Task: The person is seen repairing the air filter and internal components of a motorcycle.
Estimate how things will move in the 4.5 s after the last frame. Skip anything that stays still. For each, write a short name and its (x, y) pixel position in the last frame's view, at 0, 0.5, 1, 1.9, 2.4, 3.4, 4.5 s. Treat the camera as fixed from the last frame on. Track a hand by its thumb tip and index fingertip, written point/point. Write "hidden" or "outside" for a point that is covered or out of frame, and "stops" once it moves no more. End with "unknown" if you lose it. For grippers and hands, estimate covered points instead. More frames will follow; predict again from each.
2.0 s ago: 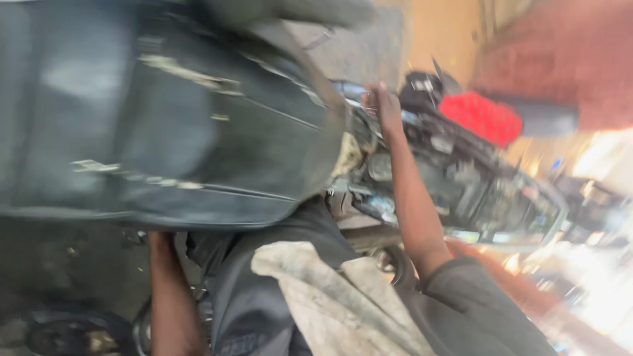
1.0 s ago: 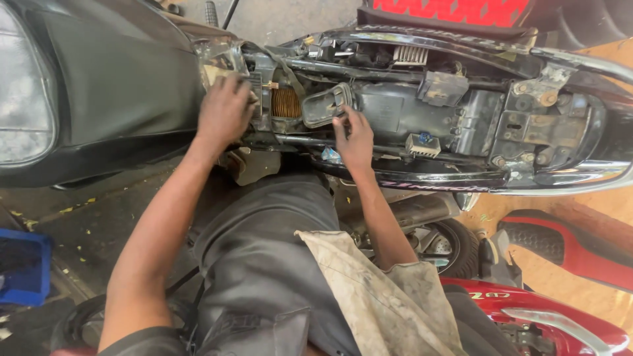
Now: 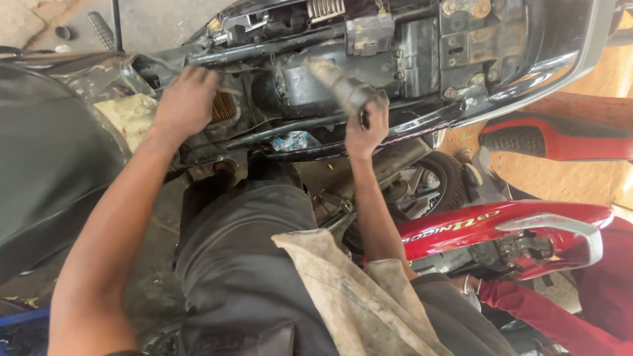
black plastic air filter cover: (348, 93) (310, 86) (302, 75) (222, 92) (223, 87) (219, 85) (219, 95)
left hand: (205, 93)/(210, 83) (148, 98)/(141, 90) (165, 106)/(147, 82) (183, 102)/(150, 61) (204, 91)/(157, 45) (250, 43)/(254, 40) (217, 59)/(221, 23)
right hand: (350, 101)/(366, 93) (342, 124)/(343, 112) (294, 116)/(307, 73) (246, 111)/(220, 81) (227, 109)/(210, 69) (230, 97)/(235, 87) (228, 98)/(240, 100)

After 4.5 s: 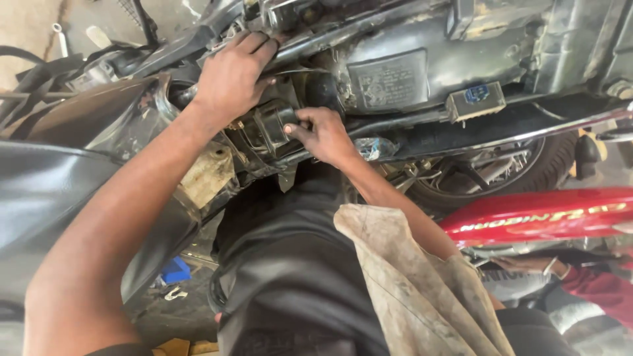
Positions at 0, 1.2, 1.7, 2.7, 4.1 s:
black plastic air filter cover: (274, 125) (281, 105) (282, 105) (271, 123) (255, 111)
left hand: (270, 85)/(272, 40) (273, 143)/(261, 42) (266, 134)/(261, 46) (251, 123)/(240, 55) (246, 60)/(226, 31)
right hand: (284, 128)/(298, 125) (291, 128)/(290, 92) (283, 128)/(289, 94) (278, 128)/(288, 114) (274, 52)/(277, 52)

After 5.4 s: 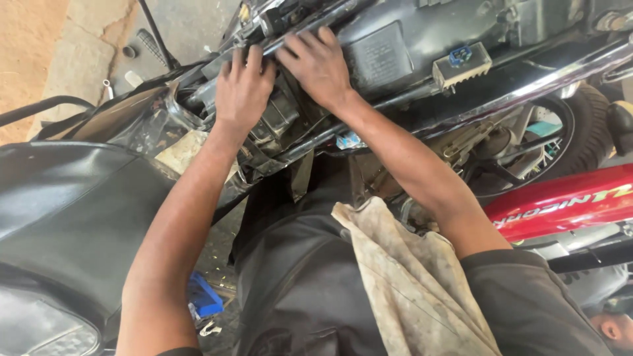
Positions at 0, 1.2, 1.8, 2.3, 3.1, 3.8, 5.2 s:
black plastic air filter cover: (276, 114) (273, 124) (273, 124) (273, 132) (276, 120) (283, 131) (286, 132)
left hand: (262, 74)/(263, 63) (256, 74)/(256, 64) (252, 173)/(244, 169) (264, 191)/(251, 180) (269, 139)/(230, 77) (249, 120)/(240, 94) (250, 99)/(254, 96)
right hand: (295, 61)/(284, 46) (317, 134)/(310, 126) (294, 136)/(295, 130) (271, 145)/(287, 126) (276, 134)/(282, 115) (284, 140)/(290, 125) (284, 143)/(298, 117)

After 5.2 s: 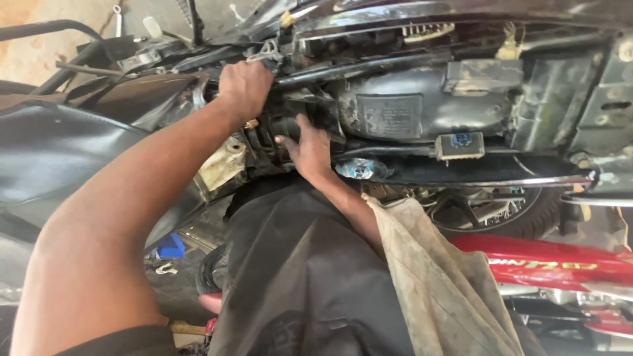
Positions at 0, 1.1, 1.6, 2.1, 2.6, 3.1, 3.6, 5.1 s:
black plastic air filter cover: (281, 129) (280, 125) (280, 134) (279, 135) (279, 134) (228, 134) stops
left hand: (254, 88)/(259, 86) (229, 101)/(236, 95) (230, 98)/(235, 95) (258, 122)/(245, 100) (253, 105)/(240, 86) (240, 192)/(233, 182) (248, 170)/(250, 166) (234, 134)/(237, 128)
right hand: (276, 139)/(295, 117) (277, 136)/(297, 124) (279, 138)/(301, 115) (276, 102)/(289, 64) (276, 102)/(281, 67) (272, 156)/(272, 148) (244, 161)/(235, 154) (252, 155)/(247, 146)

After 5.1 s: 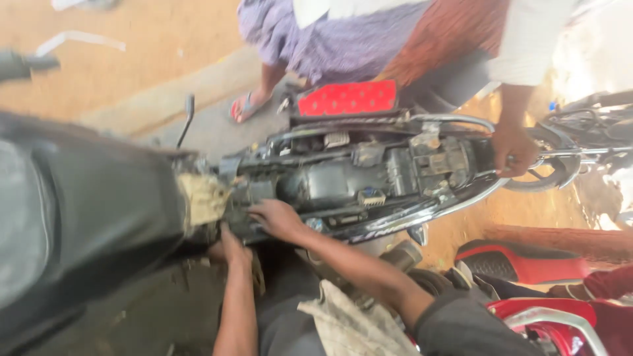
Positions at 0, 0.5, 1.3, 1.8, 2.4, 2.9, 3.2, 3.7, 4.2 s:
black plastic air filter cover: (257, 193) (257, 193) (257, 193) (257, 193) (264, 176) (267, 174) (271, 182) (255, 182) (258, 184)
left hand: (224, 221)/(222, 220) (219, 216)/(215, 235) (221, 218)/(206, 236) (203, 210)/(193, 232) (215, 219)/(207, 239) (215, 218)/(201, 236) (230, 207)/(213, 222) (221, 213)/(211, 239) (228, 212)/(217, 234)
right hand: (255, 222)/(251, 216) (278, 216)/(271, 209) (292, 203)/(285, 198) (293, 192)/(289, 186) (276, 187)/(274, 169) (283, 191)/(268, 167) (285, 199)/(270, 165) (274, 194)/(255, 165) (270, 201)/(255, 165)

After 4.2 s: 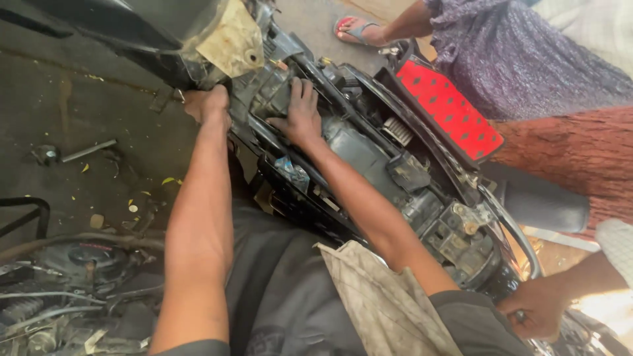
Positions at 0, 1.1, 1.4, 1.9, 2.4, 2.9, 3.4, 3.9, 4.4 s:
black plastic air filter cover: (277, 95) (287, 91) (287, 91) (287, 82) (288, 73) (289, 65) (297, 62) (299, 66) (303, 83)
left hand: (220, 87)/(189, 94) (222, 87)/(195, 92) (222, 87)/(194, 92) (297, 97)/(273, 90) (298, 99)/(275, 100) (280, 89)/(232, 107) (289, 88)/(242, 95) (290, 92)/(247, 94) (286, 90)/(252, 93)
right hand: (269, 121)/(293, 75) (303, 74)/(307, 74) (308, 94)/(309, 87) (122, 261)/(125, 253) (326, 137)/(336, 124) (288, 78)/(294, 40) (295, 67)/(300, 28) (298, 64)/(310, 26) (314, 111)/(302, 94)

